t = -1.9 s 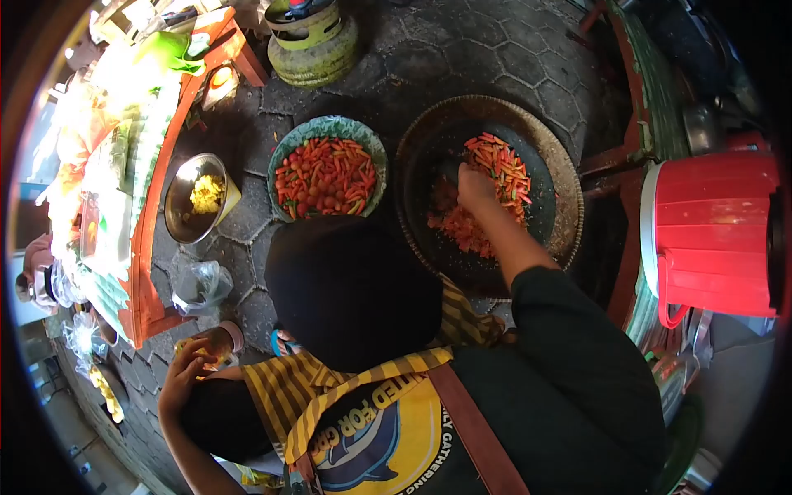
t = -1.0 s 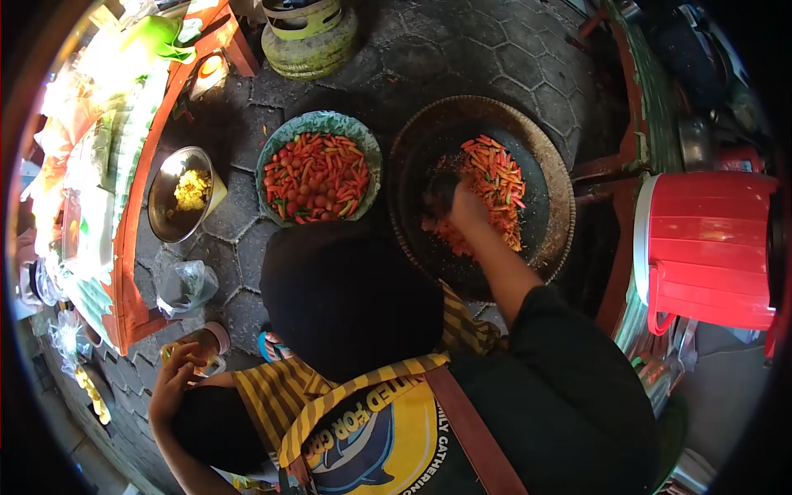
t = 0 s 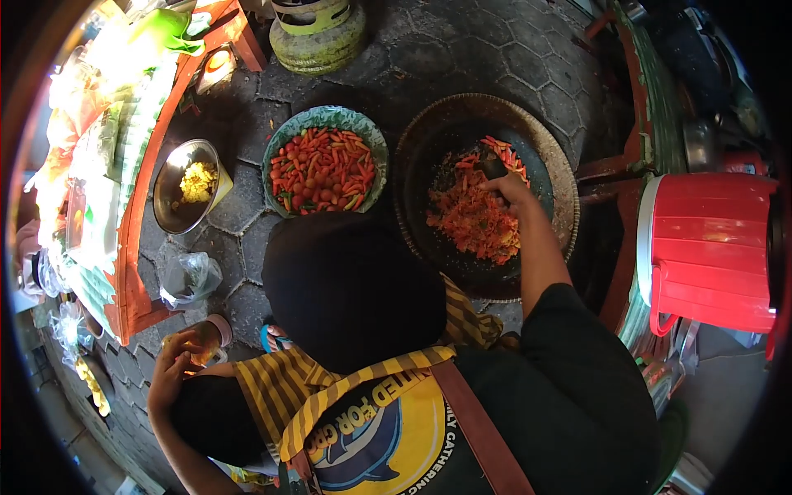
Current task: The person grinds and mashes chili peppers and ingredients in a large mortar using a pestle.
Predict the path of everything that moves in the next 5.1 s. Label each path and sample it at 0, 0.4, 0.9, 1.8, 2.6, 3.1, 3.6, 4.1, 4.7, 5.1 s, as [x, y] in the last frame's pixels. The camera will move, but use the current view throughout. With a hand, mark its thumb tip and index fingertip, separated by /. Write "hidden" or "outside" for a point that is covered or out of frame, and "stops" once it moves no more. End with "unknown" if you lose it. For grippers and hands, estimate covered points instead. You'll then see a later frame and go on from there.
dark stone pestle: [495, 168] [481, 174] [460, 174] [462, 170] [442, 188] [438, 194] [436, 199] [493, 192] [483, 195] [484, 172]
left hand: [188, 355]/[193, 335] [189, 356]/[193, 335] [189, 352]/[194, 329] [195, 356]/[201, 339] [184, 352]/[187, 334] [193, 342]/[197, 326] [180, 356]/[179, 341] [173, 367]/[175, 350] [180, 376]/[184, 365] [184, 377]/[189, 367]
right hand: [484, 189]/[488, 182] [473, 196]/[478, 182] [469, 199]/[471, 177] [460, 194]/[473, 177] [447, 202]/[451, 189] [446, 216]/[452, 200] [444, 221]/[447, 207] [487, 207]/[490, 206] [479, 213]/[481, 212] [479, 195]/[485, 174]

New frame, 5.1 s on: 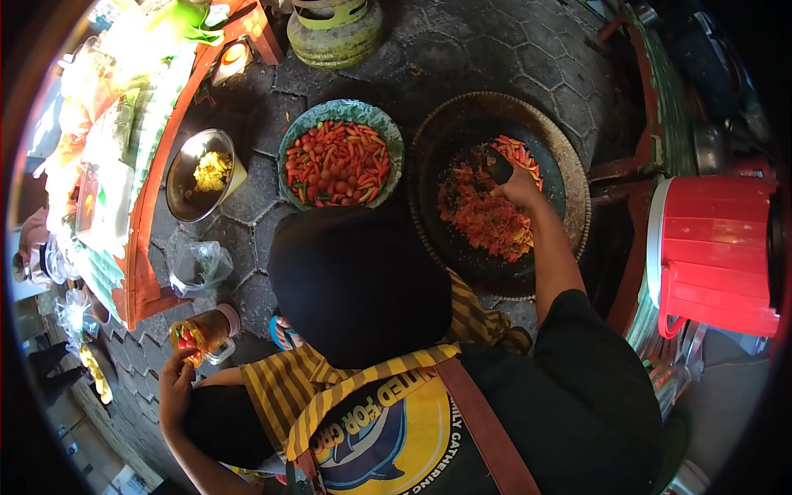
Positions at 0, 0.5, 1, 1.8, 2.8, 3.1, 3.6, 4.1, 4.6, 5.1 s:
dark stone pestle: [499, 168] [482, 171] [469, 175] [479, 170] [500, 166] [474, 173] [482, 170] [472, 178] [479, 172] [488, 171]
left hand: [191, 363]/[196, 353] [191, 356]/[196, 346] [194, 359]/[200, 348] [197, 346]/[205, 336] [194, 357]/[201, 346] [194, 355]/[203, 345] [194, 352]/[202, 342] [197, 348]/[205, 339] [196, 347]/[204, 337] [195, 355]/[203, 343]
right hand: [493, 191]/[499, 170] [490, 192]/[493, 173] [473, 193]/[483, 186] [487, 191]/[490, 187] [491, 185]/[494, 180] [481, 188]/[491, 170] [486, 186]/[492, 176] [475, 196]/[484, 190] [481, 190]/[484, 188] [490, 192]/[504, 169]

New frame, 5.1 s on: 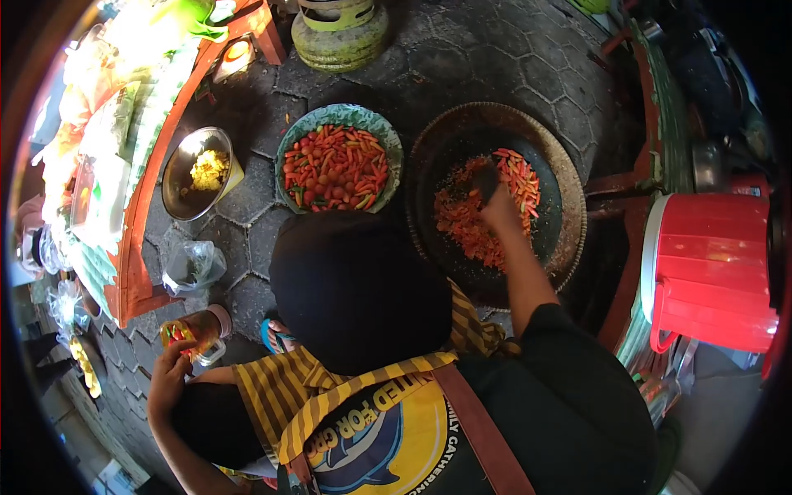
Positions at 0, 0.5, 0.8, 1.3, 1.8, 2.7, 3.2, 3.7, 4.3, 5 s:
dark stone pestle: [486, 182] [474, 199] [492, 185] [518, 180] [508, 181] [497, 192] [499, 186] [481, 203] [477, 196] [505, 187]
right hand: [487, 204]/[503, 181] [481, 214]/[493, 197] [491, 208]/[501, 191] [512, 197]/[517, 199] [506, 197]/[513, 181] [512, 220]/[513, 212] [502, 215]/[504, 205] [494, 225]/[497, 206] [486, 215]/[489, 203] [499, 205]/[505, 195]

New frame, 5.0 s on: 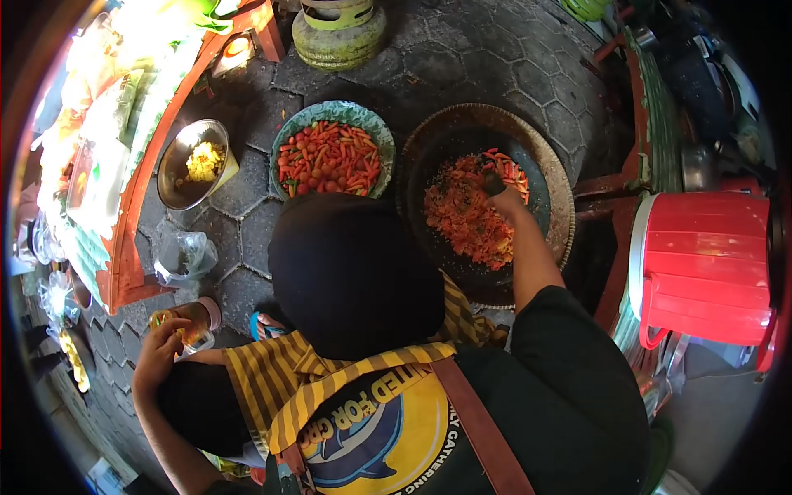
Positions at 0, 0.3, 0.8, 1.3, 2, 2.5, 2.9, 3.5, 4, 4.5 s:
dark stone pestle: [494, 186] [491, 185] [488, 181] [489, 178] [469, 189] [478, 173] [470, 175] [505, 170] [505, 168] [490, 168]
right hand: [488, 203]/[494, 193] [489, 206]/[496, 188] [492, 203]/[494, 192] [493, 205]/[498, 193] [477, 204]/[488, 185] [486, 189]/[492, 172] [477, 193]/[481, 176] [491, 189]/[502, 184] [494, 182]/[512, 162] [491, 189]/[496, 173]

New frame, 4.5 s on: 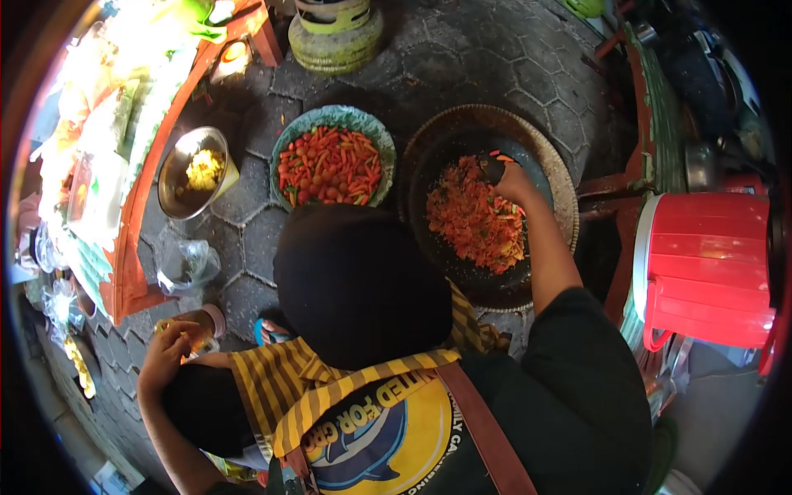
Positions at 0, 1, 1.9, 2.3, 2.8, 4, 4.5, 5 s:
dark stone pestle: [493, 171] [501, 183] [491, 175] [486, 172] [505, 180] [473, 189] [474, 183] [489, 185]
right hand: [493, 193]/[499, 176] [491, 200]/[499, 200] [492, 202]/[498, 185] [495, 194]/[495, 192] [495, 199]/[499, 198] [476, 209]/[486, 199] [478, 209]/[482, 203] [484, 199]/[489, 194]

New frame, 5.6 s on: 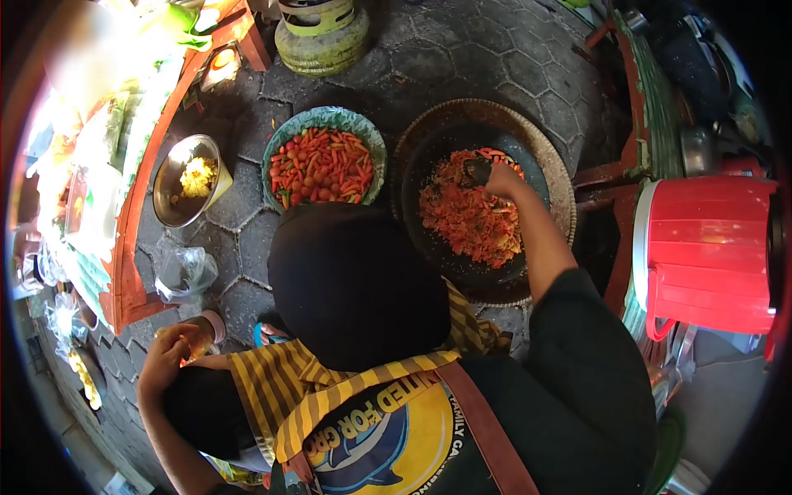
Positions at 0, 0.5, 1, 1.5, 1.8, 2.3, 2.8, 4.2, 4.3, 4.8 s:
dark stone pestle: [478, 172] [480, 168] [479, 160] [485, 196] [489, 179] [481, 169] [478, 174] [505, 190] [493, 194] [471, 181]
right hand: [488, 193]/[488, 175] [493, 193]/[490, 181] [487, 179]/[493, 158] [476, 210]/[479, 210] [478, 199]/[481, 199] [486, 193]/[489, 181] [483, 198]/[490, 181] [498, 200]/[505, 204] [485, 205]/[494, 210] [468, 203]/[482, 181]

